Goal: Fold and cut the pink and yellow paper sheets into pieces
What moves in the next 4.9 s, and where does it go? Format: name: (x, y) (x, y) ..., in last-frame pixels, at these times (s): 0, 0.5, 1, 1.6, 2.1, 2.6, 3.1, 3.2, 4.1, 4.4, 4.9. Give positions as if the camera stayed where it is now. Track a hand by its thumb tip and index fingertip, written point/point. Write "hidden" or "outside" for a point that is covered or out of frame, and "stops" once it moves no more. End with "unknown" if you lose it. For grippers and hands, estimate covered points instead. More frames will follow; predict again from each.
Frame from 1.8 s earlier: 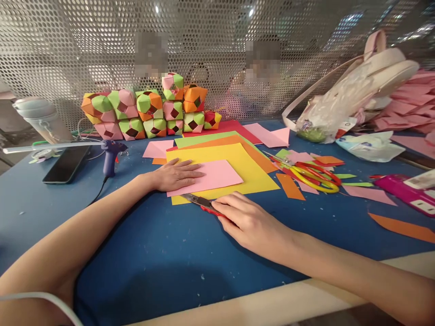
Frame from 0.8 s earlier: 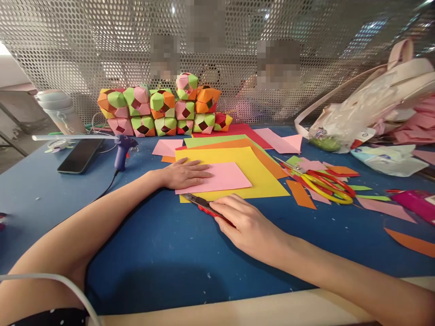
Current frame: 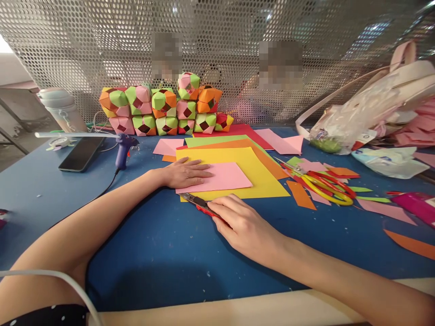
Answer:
red and black utility knife: (207, 207) (210, 217) (215, 217) stops
pink paper sheet: (215, 177) (215, 177) (216, 171) (228, 152) (226, 152) (224, 152) (225, 153) (225, 153) (234, 154) (228, 147) (216, 150)
left hand: (204, 183)/(215, 176) (204, 181)/(214, 174) (203, 179)/(211, 169) (201, 167)/(202, 155) (201, 167)/(202, 155) (199, 168)/(202, 155) (199, 167)/(201, 155) (200, 166)/(200, 154) (203, 149)/(198, 139) (197, 154)/(192, 143) (197, 161)/(193, 147)
right hand: (217, 216)/(205, 210) (225, 218)/(213, 207) (235, 171)/(234, 156) (254, 159)/(253, 155) (253, 158)/(258, 162) (253, 158)/(258, 162) (254, 156)/(264, 163) (256, 154)/(263, 164) (268, 147)/(264, 150) (263, 151)/(248, 149) (273, 147)/(279, 167)

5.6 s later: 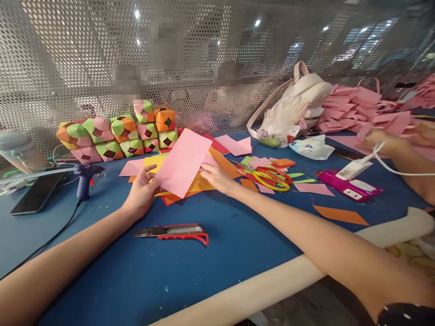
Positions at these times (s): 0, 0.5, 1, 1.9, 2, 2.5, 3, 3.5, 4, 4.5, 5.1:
pink paper sheet: (183, 163) (194, 177) (186, 189) (184, 191) (184, 191) (184, 192) (184, 191) (181, 182) (182, 172) stops
pink paper sheet: (208, 161) (193, 163) stops
yellow paper sheet: (194, 180) (161, 173) stops
left hand: (164, 181)/(157, 167) (175, 188)/(173, 176) (173, 189)/(169, 179) (176, 186)/(171, 178) (174, 191)/(171, 178) (171, 196)/(172, 178) (170, 196)/(172, 178) (168, 189)/(165, 170) (168, 181)/(162, 167) (170, 183)/(168, 178) (171, 183)/(167, 186)
right hand: (198, 172)/(188, 170) (198, 174)/(196, 169) (204, 177)/(202, 177) (200, 201)/(196, 206) (200, 203)/(197, 207) (199, 205)/(200, 209) (202, 204)/(199, 211) (202, 185)/(204, 186) (194, 188)/(201, 191) (196, 185)/(203, 187) (194, 187)/(201, 191)

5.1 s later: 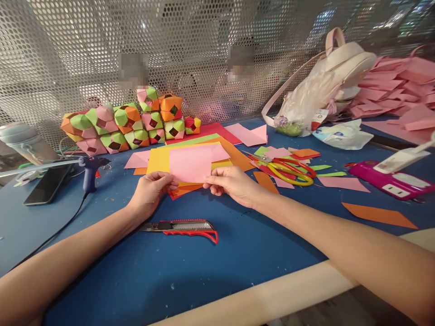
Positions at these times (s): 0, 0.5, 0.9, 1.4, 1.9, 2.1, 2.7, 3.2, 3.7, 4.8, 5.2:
pink paper sheet: (191, 165) (190, 170) (191, 176) (194, 180) (194, 180) (194, 180) (195, 180) (195, 178) (191, 181) (193, 182) (190, 184)
left hand: (175, 176)/(172, 178) (173, 180)/(168, 177) (177, 191)/(179, 192) (181, 195)/(183, 197) (181, 194)/(182, 196) (181, 194)/(182, 195) (183, 192)/(188, 197) (200, 204)/(197, 206) (236, 238)/(213, 206) (241, 253)/(215, 206) (242, 255)/(214, 207)
right hand: (201, 181)/(208, 185) (201, 186)/(207, 190) (208, 187)/(217, 191) (213, 188)/(226, 192) (214, 190)/(226, 192) (214, 191)/(225, 194) (215, 192)/(222, 196) (212, 192)/(222, 196) (195, 177)/(194, 188) (209, 192)/(199, 175) (183, 191)/(173, 179)

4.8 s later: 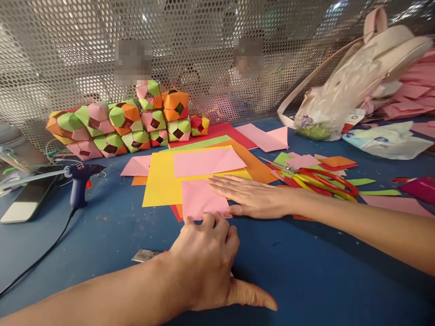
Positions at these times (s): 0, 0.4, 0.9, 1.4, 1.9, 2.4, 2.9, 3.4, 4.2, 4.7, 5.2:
pink paper sheet: (204, 199) (201, 203) (204, 200) (203, 193) (202, 202) (207, 199) (210, 176) (209, 191) (212, 202) stops
pink paper sheet: (209, 161) (209, 161) (221, 158) (226, 162) stops
left hand: outside/(232, 233) outside/(232, 233) outside/(234, 232) outside/(237, 227) (279, 322)/(230, 236) (269, 282)/(223, 245) (201, 190)/(217, 176) (207, 205)/(200, 211) (183, 215)/(187, 223) (181, 190)/(186, 187) (170, 185)/(178, 192)
right hand: (225, 213)/(209, 187) (192, 213)/(178, 192) (219, 208)/(202, 184) (199, 229)/(175, 213) (203, 212)/(190, 185) (210, 186)/(208, 186) (224, 177)/(223, 183) (220, 200)/(219, 202) (254, 205)/(248, 209) (283, 207)/(293, 223) (211, 268)/(199, 242)

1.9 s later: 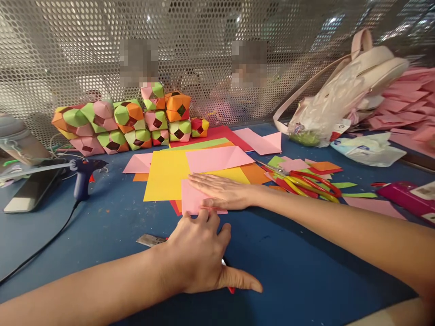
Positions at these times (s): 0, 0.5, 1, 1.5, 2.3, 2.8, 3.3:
pink paper sheet: (200, 197) (205, 196) (209, 173) (207, 187) (209, 198) stops
left hand: (265, 299)/(225, 229) (258, 265)/(218, 237) (202, 184)/(217, 171) (205, 200)/(199, 205) (183, 209)/(186, 217) (182, 184)/(187, 182) (174, 178)/(180, 185)
right hand: (201, 206)/(189, 182) (208, 184)/(206, 184) (223, 173)/(221, 179) (217, 195)/(217, 198) (248, 200)/(243, 205) (273, 203)/(282, 216) (207, 254)/(198, 232)

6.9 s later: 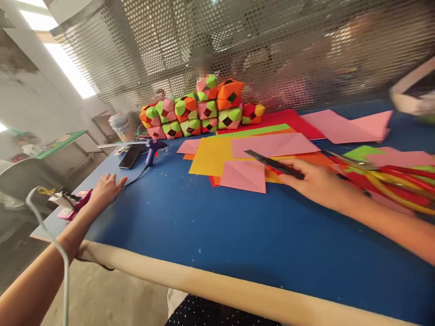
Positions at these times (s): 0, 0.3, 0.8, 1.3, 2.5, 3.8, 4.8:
red and black utility knife: (276, 166) (275, 159) (279, 152) (280, 150) (332, 194) (351, 207) (353, 209)
pink paper sheet: (243, 176) (243, 176) (243, 170) (241, 170) (257, 183) (260, 190) (260, 191)
left hand: (127, 178)/(122, 179) (176, 177)/(176, 180) (240, 165)/(239, 156) (237, 165)/(239, 154) (231, 171)/(238, 165) (249, 199)/(276, 190) (249, 199)/(274, 191)
right hand: (278, 175)/(271, 163) (278, 169)/(272, 159) (279, 164)/(273, 157) (280, 163)/(275, 155) (343, 201)/(322, 195) (361, 217)/(327, 213) (363, 219)/(332, 216)

